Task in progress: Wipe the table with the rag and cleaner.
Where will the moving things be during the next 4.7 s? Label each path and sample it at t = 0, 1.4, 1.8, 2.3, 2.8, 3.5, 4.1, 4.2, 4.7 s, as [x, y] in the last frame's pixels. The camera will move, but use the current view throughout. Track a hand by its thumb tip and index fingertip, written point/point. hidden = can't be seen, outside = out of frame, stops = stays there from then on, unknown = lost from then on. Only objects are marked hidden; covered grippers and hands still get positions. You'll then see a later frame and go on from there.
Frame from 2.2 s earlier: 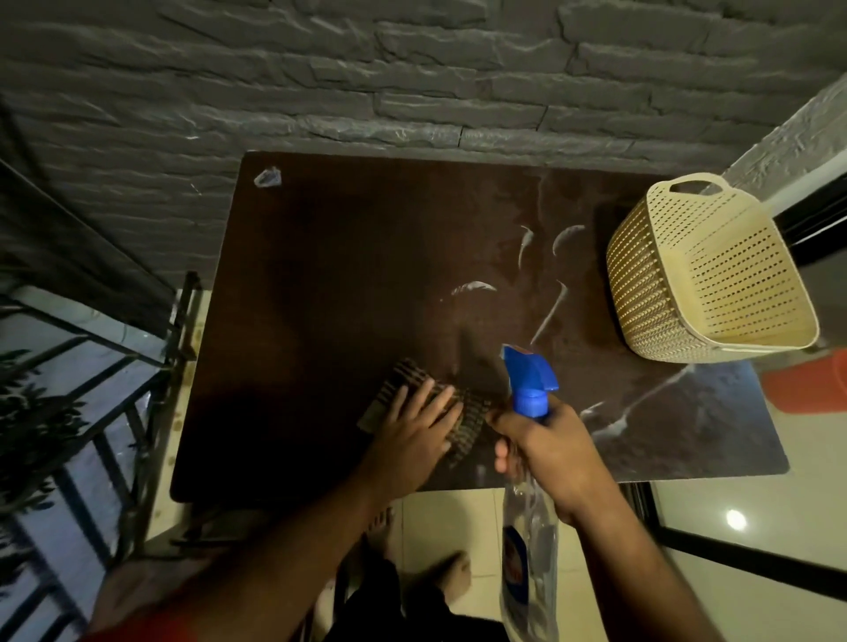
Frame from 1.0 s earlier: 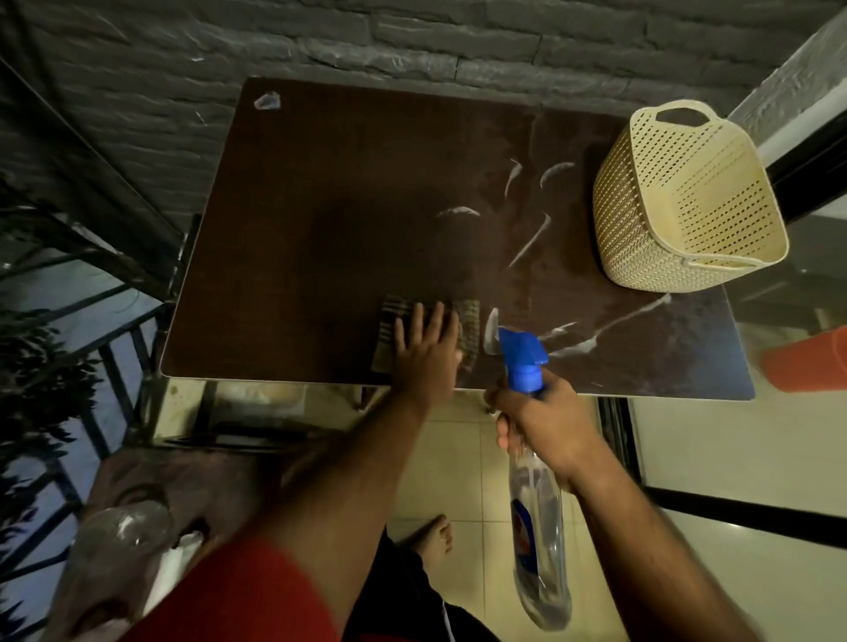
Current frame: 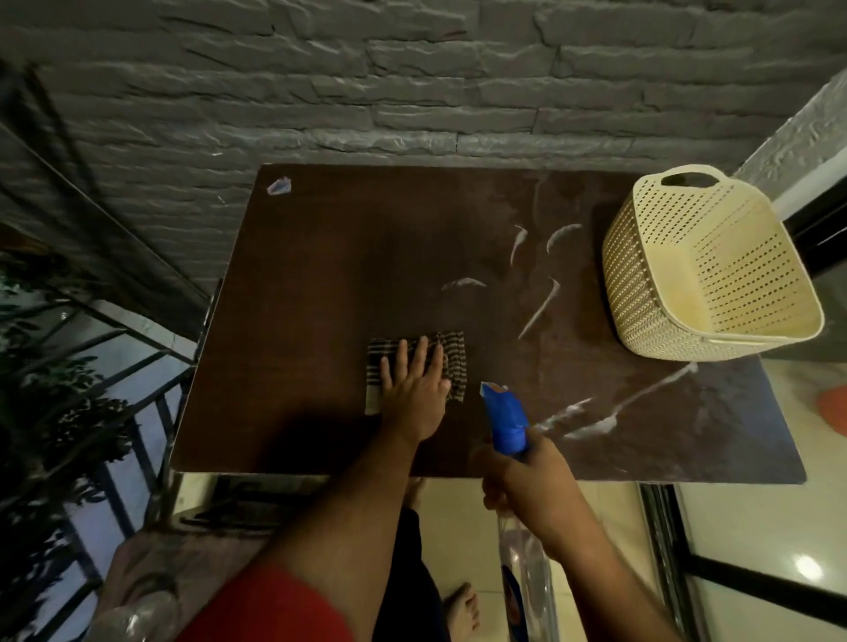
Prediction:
dark checkered rag: [416, 369] [419, 198] [414, 217] [397, 291] [424, 319] [465, 190] [485, 213] [485, 208] [470, 221]
clear spray bottle with blue nozzle: [521, 532] [510, 247] [523, 303] [533, 414] [536, 383] [517, 246] [534, 243] [536, 242] [532, 261]
left hand: [445, 378]/[434, 344] [445, 200]/[431, 178] [439, 224]/[428, 200] [428, 301]/[412, 273] [453, 331]/[449, 302] [490, 190]/[477, 168] [510, 214]/[501, 187] [507, 213]/[509, 187] [482, 223]/[479, 200]
right hand: [472, 457]/[481, 441] [491, 194]/[496, 193] [494, 249]/[499, 241] [505, 358]/[507, 356] [509, 336]/[516, 332] [489, 219]/[498, 220] [505, 228]/[516, 220] [507, 225]/[515, 219] [504, 219]/[511, 223]

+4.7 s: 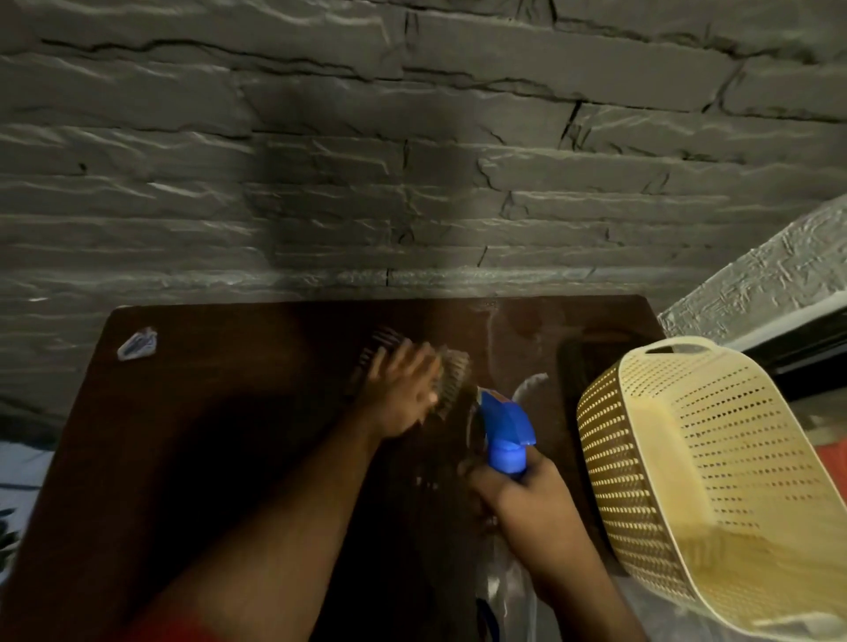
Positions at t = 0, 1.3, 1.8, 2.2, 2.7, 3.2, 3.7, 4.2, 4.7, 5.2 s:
dark checkered rag: [410, 377] [390, 501] [364, 504] [381, 573] [386, 523] [367, 439] [378, 544] outside [397, 556] outside
clear spray bottle with blue nozzle: [507, 556] outside outside outside outside outside outside outside outside outside
left hand: [426, 383]/[420, 347] [417, 522]/[420, 468] [393, 503]/[389, 458] [409, 621]/[422, 562] [419, 552]/[423, 497] [398, 460]/[391, 417] [416, 567]/[404, 512] outside [439, 573]/[422, 518] outside
right hand: [460, 469]/[468, 468] outside outside outside outside outside outside outside outside outside

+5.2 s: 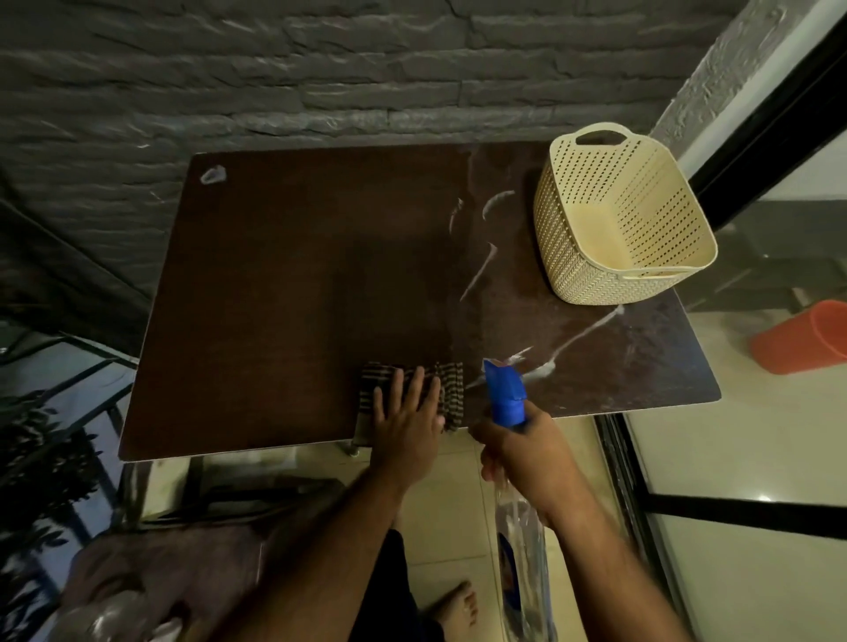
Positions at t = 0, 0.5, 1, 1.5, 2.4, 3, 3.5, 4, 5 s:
dark checkered rag: [410, 397] [405, 398] [405, 392] [387, 383] [416, 353] [549, 346] stops
clear spray bottle with blue nozzle: [519, 512] [537, 510] [514, 507] [512, 357] [718, 291] [839, 280] [837, 268] [811, 263] outside
left hand: [439, 413]/[432, 373] [434, 413]/[424, 375] [427, 396]/[419, 359] [410, 403]/[405, 383] [433, 334]/[439, 325] [570, 335]/[569, 320] [581, 339]/[564, 312] [561, 297]/[545, 276] [569, 227]/[567, 191]
right hand: [474, 429]/[484, 418] [488, 415]/[497, 406] [478, 410]/[486, 404] [478, 316]/[489, 306] [653, 284]/[672, 283] [710, 293]/[707, 273] [704, 294]/[700, 272] [765, 330]/[743, 270] [697, 229]/[693, 198]

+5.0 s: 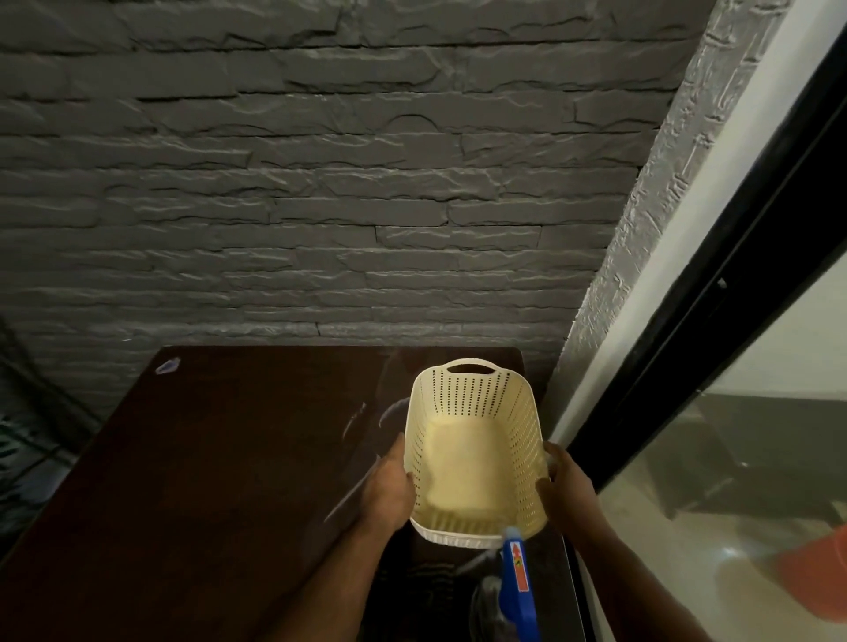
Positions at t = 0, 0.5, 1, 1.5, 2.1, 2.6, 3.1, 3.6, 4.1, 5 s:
dark checkered rag: [417, 593] [417, 593] [417, 593] [417, 593] [417, 593] [417, 593] [417, 593] [417, 593] [417, 593] [400, 576]
cream perforated plastic basket: [472, 454] [393, 389] [244, 367] [164, 391] [162, 381] [166, 380] [160, 376] [152, 376] stops
left hand: [406, 469]/[412, 430] [316, 411]/[323, 370] [147, 382]/[160, 351] [69, 406]/[92, 379] [76, 389]/[88, 364] [85, 388]/[94, 363] [87, 379]/[85, 356] [180, 394]/[188, 374] [383, 522]/[393, 497] [415, 576]/[419, 559]
right hand: [541, 483]/[545, 444] [456, 402]/[457, 365] [285, 381]/[291, 350] [181, 404]/[200, 375] [177, 396]/[197, 363] [169, 392]/[196, 361] [159, 388]/[195, 349] [253, 366]/[268, 331] [487, 445]/[488, 419] [500, 638]/[495, 548]

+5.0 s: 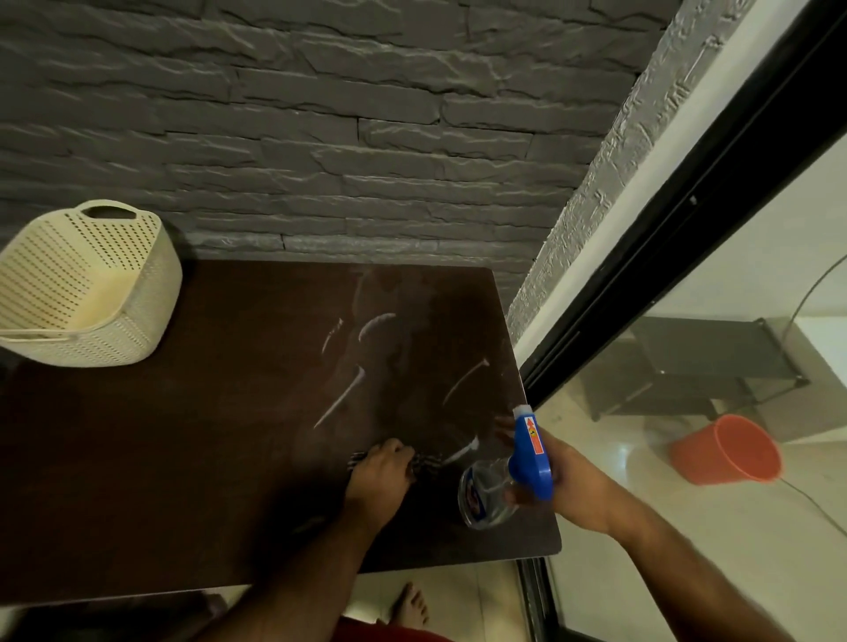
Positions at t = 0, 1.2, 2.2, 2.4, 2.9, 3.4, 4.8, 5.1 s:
dark checkered rag: [394, 469] [222, 335] [280, 288] [282, 293] [277, 294] [287, 298] [375, 275] [367, 273]
clear spray bottle with blue nozzle: [503, 482] [359, 392] [401, 329] [414, 326] [401, 363] [410, 374] [418, 318] [423, 320]
left hand: [411, 466]/[413, 453] [228, 322]/[228, 317] [280, 295]/[272, 281] [281, 297]/[272, 282] [277, 296]/[267, 281] [286, 298]/[276, 282] [384, 287]/[375, 274] [384, 281]/[364, 264]
right hand: [509, 497]/[500, 428] [324, 319]/[334, 314] [378, 277]/[382, 274] [388, 277]/[394, 274] [364, 321]/[370, 319] [374, 326]/[378, 315] [392, 294]/[395, 287] [397, 296]/[400, 289]

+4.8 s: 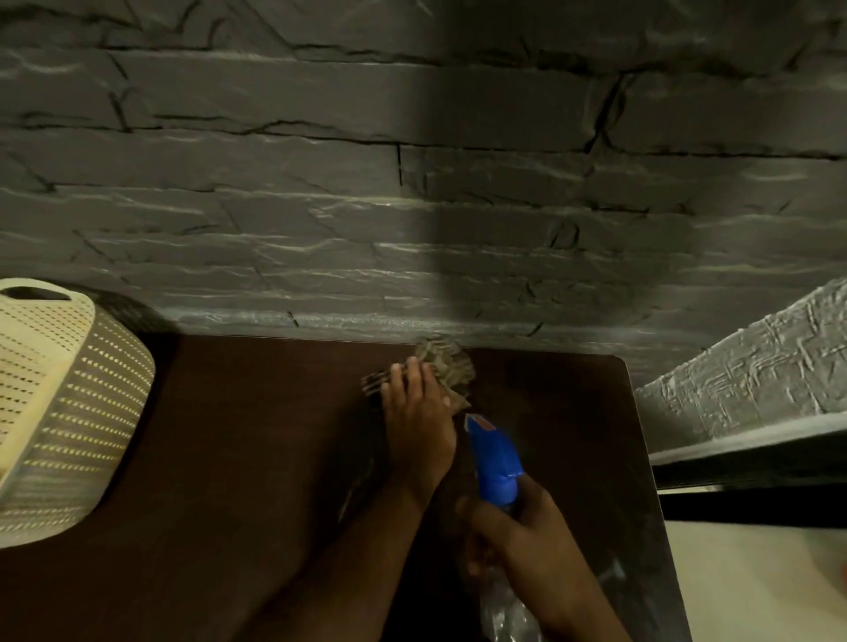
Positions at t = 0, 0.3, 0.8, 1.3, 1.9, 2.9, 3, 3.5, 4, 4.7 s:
dark checkered rag: [429, 376] [416, 370] [431, 416] [385, 395] [371, 420] [366, 489] [349, 496] [284, 456] outside [425, 591]
clear spray bottle with blue nozzle: [503, 563] [515, 566] [521, 593] [479, 638] outside outside outside outside outside outside
left hand: [442, 400]/[430, 369] [444, 383]/[413, 352] [400, 399]/[400, 358] [398, 413]/[383, 372] [387, 438]/[378, 392] [357, 506]/[368, 457] [317, 483]/[329, 436] [294, 483]/[293, 436] outside/[376, 639] [420, 612]/[436, 547]
right hand: [454, 510]/[461, 485] [463, 516]/[469, 484] [469, 536]/[475, 507] [430, 579]/[439, 550] [401, 601]/[413, 571] outside outside outside outside outside

